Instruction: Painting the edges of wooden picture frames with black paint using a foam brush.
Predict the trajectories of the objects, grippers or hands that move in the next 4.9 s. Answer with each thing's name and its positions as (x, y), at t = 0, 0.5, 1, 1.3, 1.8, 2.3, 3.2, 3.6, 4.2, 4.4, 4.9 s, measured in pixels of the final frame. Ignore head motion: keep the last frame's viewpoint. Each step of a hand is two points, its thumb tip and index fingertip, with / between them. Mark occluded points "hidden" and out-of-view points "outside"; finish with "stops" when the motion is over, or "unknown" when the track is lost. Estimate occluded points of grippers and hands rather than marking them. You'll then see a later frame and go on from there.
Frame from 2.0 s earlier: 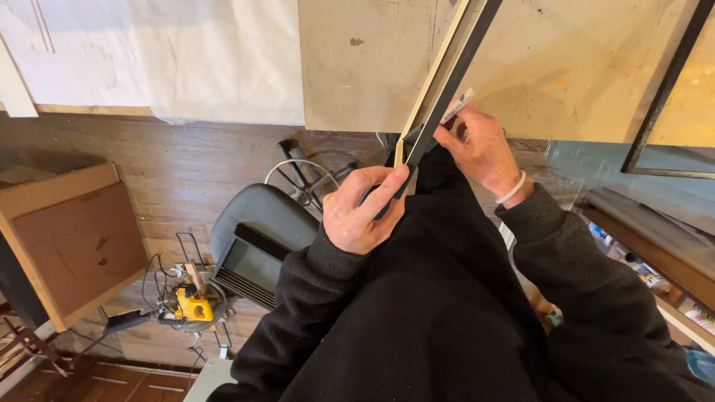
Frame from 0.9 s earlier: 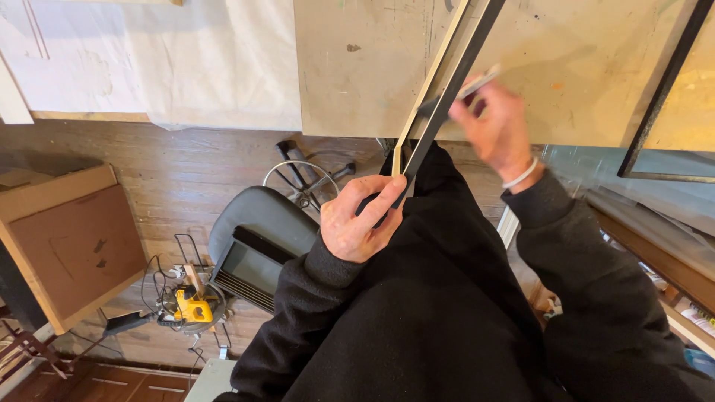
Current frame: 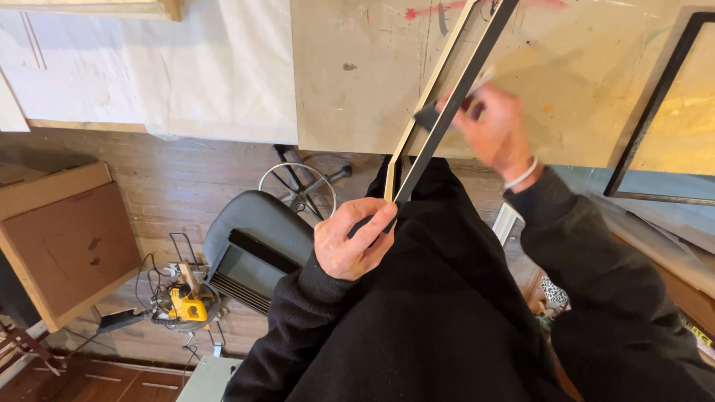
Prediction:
wooden picture frame with black outer edge: (442, 98) (451, 95) (467, 81) (469, 81) (464, 83) (462, 86) (444, 86) (447, 84) (450, 96) (453, 99) (462, 101)
foam brush with wooden handle: (458, 98) (476, 72) (483, 74) (478, 55) (475, 50) (470, 54) (470, 75) (473, 95) (482, 127) (455, 148) (529, 15)
left hand: (387, 222)/(392, 206) (387, 221)/(392, 204) (407, 232)/(415, 210) (425, 235)/(438, 214) (426, 237)/(438, 215) (423, 238)/(434, 215) (415, 235)/(423, 213) (417, 236)/(421, 210) (414, 220)/(414, 200) (412, 219)/(414, 201) (414, 224)/(419, 206)
right hand: (442, 107)/(449, 101) (460, 75)/(471, 83) (469, 83)/(470, 72) (466, 62)/(469, 50) (462, 61)/(464, 44) (466, 62)/(465, 45) (464, 81)/(467, 69) (468, 108)/(462, 92) (463, 136)/(468, 123) (443, 157)/(447, 145) (530, 15)/(526, 7)

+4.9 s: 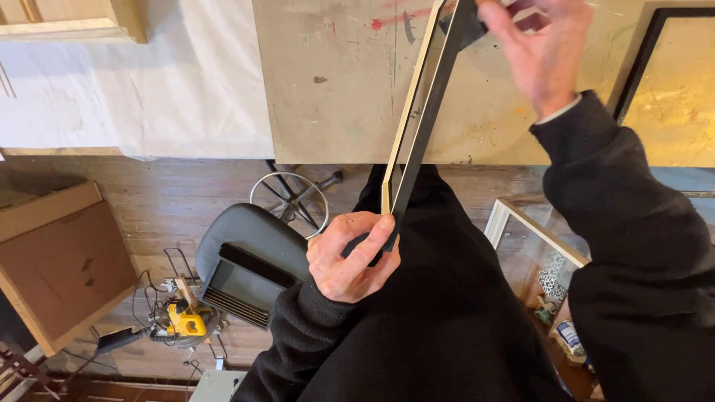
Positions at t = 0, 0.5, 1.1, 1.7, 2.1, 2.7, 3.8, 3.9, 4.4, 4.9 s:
wooden picture frame with black outer edge: (426, 106) (425, 96) (412, 124) (395, 108) (394, 110) (404, 100) (419, 94) (421, 92) (413, 98) (410, 103)
foam brush with wooden handle: (492, 13) (512, 81) (424, 134) (395, 133) (401, 135) (461, 34) (425, 48) (427, 48) (425, 45) (421, 56)
left hand: (390, 232)/(390, 215) (409, 208)/(398, 138) (463, 58)/(452, 42) (457, 15)/(444, 29) (457, 15)/outside (452, 12)/outside (447, 15)/outside (448, 17)/outside (445, 25)/outside (443, 24)/(433, 10)
right hand: (493, 13)/(489, 5) (498, 82)/(504, 77) (413, 139)/(416, 128) (391, 131)/(393, 124) (397, 132)/(404, 125) (439, 51)/(447, 47) (429, 86)/(426, 77) (431, 86)/(423, 75) (430, 82)/(426, 72) (425, 101)/(420, 88)

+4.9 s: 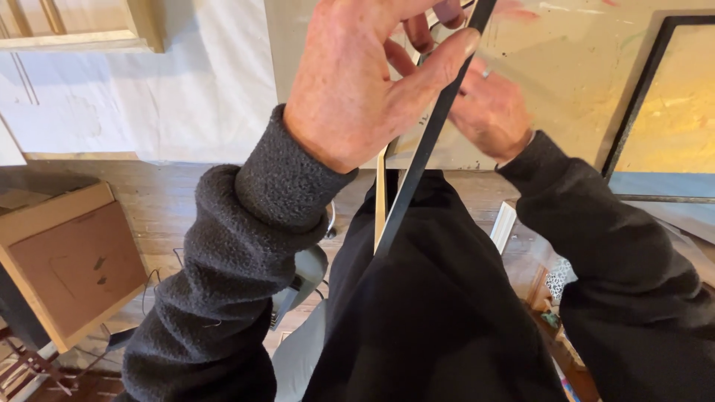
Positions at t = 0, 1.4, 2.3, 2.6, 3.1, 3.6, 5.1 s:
wooden picture frame with black outer edge: (428, 123) (434, 130) (426, 90) (409, 115) (413, 126) (406, 126) (413, 102)
foam brush with wooden handle: (440, 61) (601, 12) (651, 58) (663, 68) (452, 135) (425, 149) (442, 103)
left hand: (469, 41)/(459, 25) (388, 107)/(380, 94) (369, 219)/(373, 205) (365, 211)/(373, 176) (389, 180)/(399, 153) (386, 180)/(395, 152) (384, 179)/(390, 149)
right hand: (442, 108)/(437, 95) outside outside (712, 65)/(696, 64) (440, 141)/(442, 137) (411, 160)/(417, 153) (434, 100)/(442, 100)

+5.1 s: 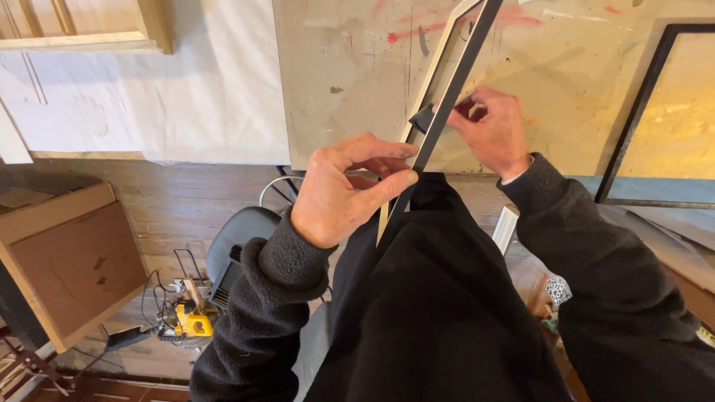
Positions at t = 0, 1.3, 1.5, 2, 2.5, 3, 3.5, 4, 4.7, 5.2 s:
wooden picture frame with black outer edge: (436, 106) (437, 96) (437, 99) (435, 102) (435, 103) (430, 104) (437, 111) (414, 139) (430, 116) (420, 126)
foam brush with wooden handle: (454, 108) (453, 63) (461, 60) (457, 63) (454, 88) (430, 138) (607, 80) (460, 81) outside (448, 124)
left hand: (409, 178)/(413, 150) (408, 172)/(410, 148) (408, 172)/(410, 148) (408, 176)/(410, 152) (407, 176)/(410, 151) (406, 175)/(408, 150) (411, 180)/(414, 152) (365, 210)/(367, 194) (388, 222)/(395, 190) (397, 181)/(408, 153)
right hand: (446, 106)/(454, 105) (453, 78)/(453, 70) (457, 72)/(461, 66) (459, 75)/(460, 70) (463, 105)/(458, 95) (444, 148)/(434, 138) (553, 106)/(593, 72) (420, 133)/(457, 82) (713, 86)/outside (440, 131)/(443, 122)

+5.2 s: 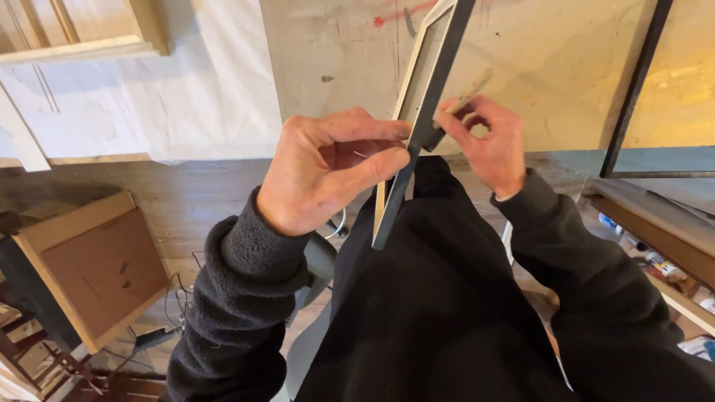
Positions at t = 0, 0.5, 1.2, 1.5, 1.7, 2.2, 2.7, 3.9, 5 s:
wooden picture frame with black outer edge: (419, 106) (417, 110) (421, 111) (425, 105) (424, 108) (424, 102) (421, 105) (411, 118) (419, 127)
foam brush with wooden handle: (452, 112) (438, 145) (464, 70) (439, 91) (438, 73) (436, 70) (429, 83) hidden (561, 5)
left hand: (398, 160)/(408, 134) (399, 160)/(406, 134) (401, 162)/(403, 136) (404, 163)/(405, 138) (402, 161)/(402, 138) (402, 160)/(401, 139) (401, 159)/(400, 138) (394, 164)/(395, 146) (401, 187)/(404, 166)
right hand: (444, 118)/(448, 110) (414, 141)/(414, 129) (455, 78)/(453, 67) (442, 114)/(435, 101) (438, 94)/(432, 82) (434, 90)/(426, 77) (434, 103)/(426, 90) (433, 158)/(423, 143) (499, 16)/outside

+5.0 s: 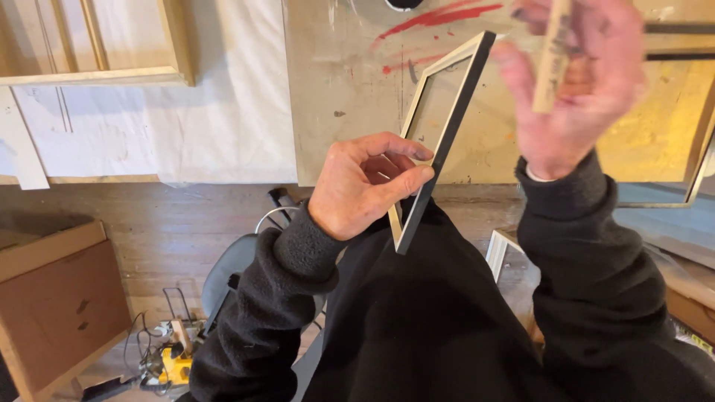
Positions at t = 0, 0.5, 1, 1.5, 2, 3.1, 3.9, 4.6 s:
wooden picture frame with black outer edge: (441, 128) (421, 148) (410, 154) (384, 119) (380, 122) (356, 146) stops
foam brush with wooden handle: (555, 39) (521, 28) outside outside outside (419, 193) (416, 196) (422, 195)
left hand: (425, 176)/(425, 162) (379, 250)/(384, 235) (393, 261)/(395, 251) (386, 236)/(386, 222) (388, 234)/(385, 221) (375, 241)/(368, 231) stops
right hand: (512, 44)/outside (466, 56)/(520, 10) outside outside outside (415, 216)/(410, 202) (408, 222)/(402, 205) (410, 220)/(402, 207)

